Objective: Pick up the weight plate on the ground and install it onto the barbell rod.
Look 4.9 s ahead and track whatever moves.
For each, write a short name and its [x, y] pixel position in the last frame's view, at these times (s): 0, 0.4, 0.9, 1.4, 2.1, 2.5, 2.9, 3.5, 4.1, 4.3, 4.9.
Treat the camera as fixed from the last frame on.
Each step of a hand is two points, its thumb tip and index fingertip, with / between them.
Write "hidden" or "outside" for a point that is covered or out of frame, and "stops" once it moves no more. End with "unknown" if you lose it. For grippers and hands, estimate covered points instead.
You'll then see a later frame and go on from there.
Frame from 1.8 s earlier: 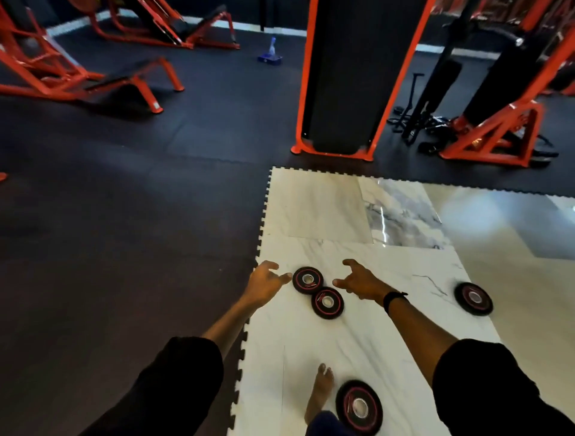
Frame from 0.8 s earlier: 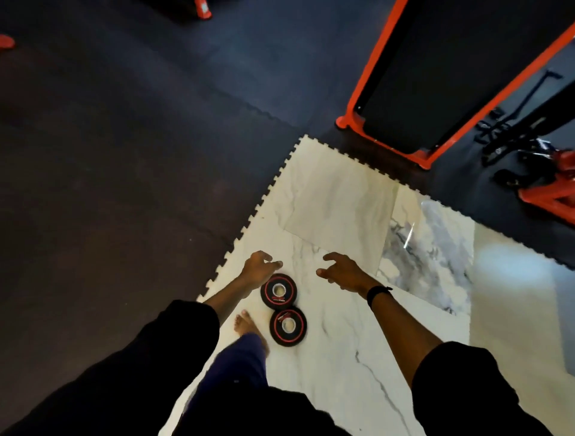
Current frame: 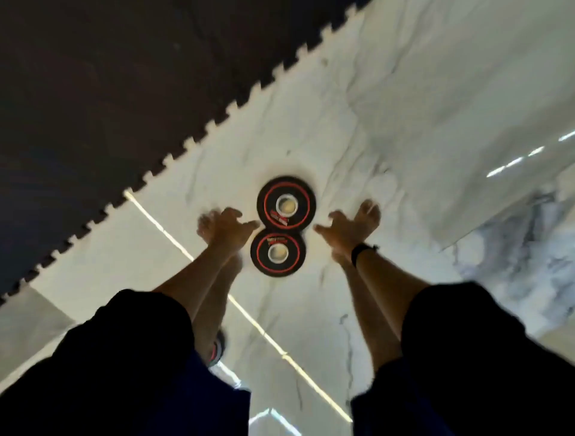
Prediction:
black weight plate with red ring: [287, 205] [287, 204] [299, 231] outside outside hidden hidden hidden hidden hidden hidden
left hand: [270, 216]/[246, 217] [287, 206]/[259, 192] [293, 236]/[240, 221] outside unknown
right hand: [319, 219]/[337, 213] [287, 205]/[317, 194] [304, 230]/[349, 186] outside unknown

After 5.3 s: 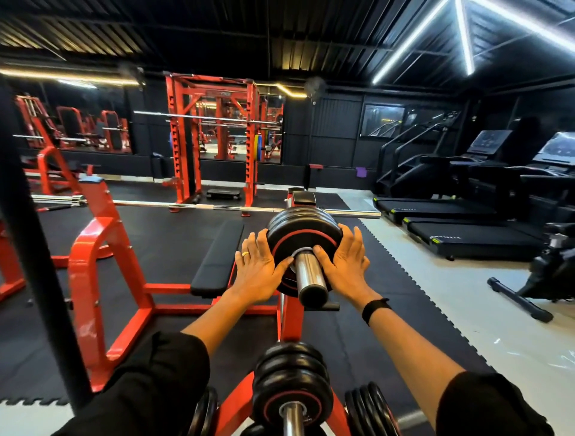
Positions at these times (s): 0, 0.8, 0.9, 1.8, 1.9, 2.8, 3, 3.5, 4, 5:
black weight plate with red ring: [304, 255] [304, 256] [303, 257] [316, 263] stops
left hand: [290, 258]/[266, 231] [288, 261]/[264, 236] [288, 261]/[264, 236] outside outside unknown
right hand: [315, 246]/[339, 227] [315, 248]/[339, 228] [315, 247]/[339, 227] outside outside unknown

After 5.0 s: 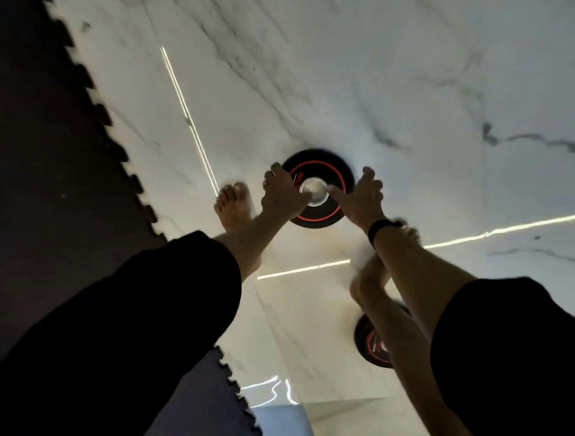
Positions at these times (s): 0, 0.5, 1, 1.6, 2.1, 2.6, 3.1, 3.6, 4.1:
black weight plate with red ring: [314, 190] [329, 196] hidden hidden hidden hidden hidden hidden hidden
right hand: [324, 192]/[360, 175] [333, 199]/[373, 179] unknown

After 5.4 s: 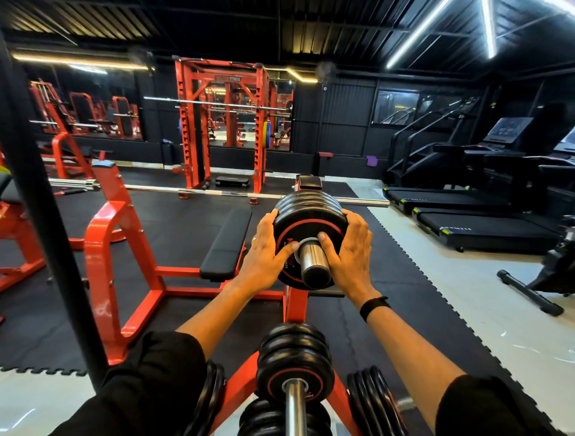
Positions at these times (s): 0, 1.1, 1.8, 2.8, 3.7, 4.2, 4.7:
left hand: [297, 242]/[277, 209] [270, 287]/[261, 247] outside unknown
right hand: [323, 233]/[342, 212] [310, 280]/[342, 252] outside unknown

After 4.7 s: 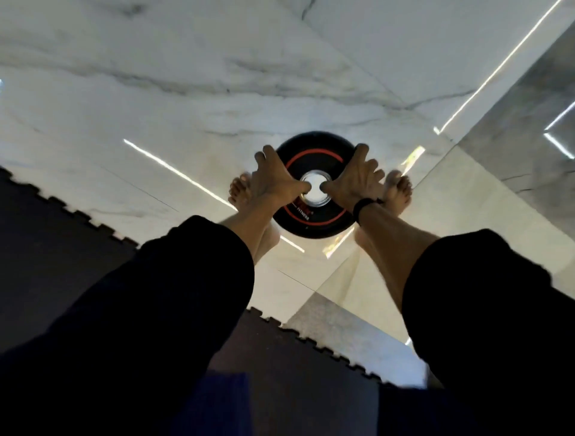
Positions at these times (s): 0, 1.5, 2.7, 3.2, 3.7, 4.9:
black weight plate with red ring: [315, 186] hidden hidden hidden hidden outside

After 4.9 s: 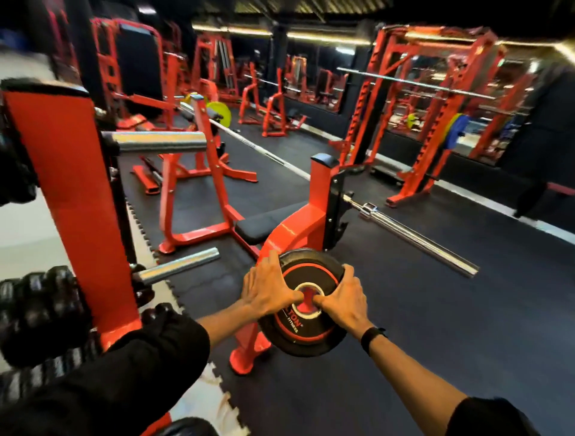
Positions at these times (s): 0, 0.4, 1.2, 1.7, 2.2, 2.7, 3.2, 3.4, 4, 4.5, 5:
black weight plate with red ring: [306, 302] [289, 266] [225, 248] [224, 245] [222, 244] [221, 244] [219, 246] [217, 245] [196, 255] [147, 269] [155, 263]
left hand: [306, 293]/[278, 263] [285, 257]/[257, 244] [224, 242]/[191, 252] [223, 239]/[193, 253] [222, 237]/[196, 248] [222, 238]/[203, 243] [225, 240]/[207, 241] [227, 244]/[212, 242] [208, 250]/[190, 251] [162, 262]/[116, 283] [162, 279]/[118, 288]
right hand: [308, 294]/[337, 264] [287, 259]/[297, 236] [222, 247]/[208, 230] [223, 245]/[201, 232] [222, 245]/[198, 234] [224, 247]/[197, 235] [220, 249]/[196, 237] [218, 249]/[197, 236] [197, 248]/[179, 244] [147, 265]/[132, 242] [168, 260]/[146, 240]

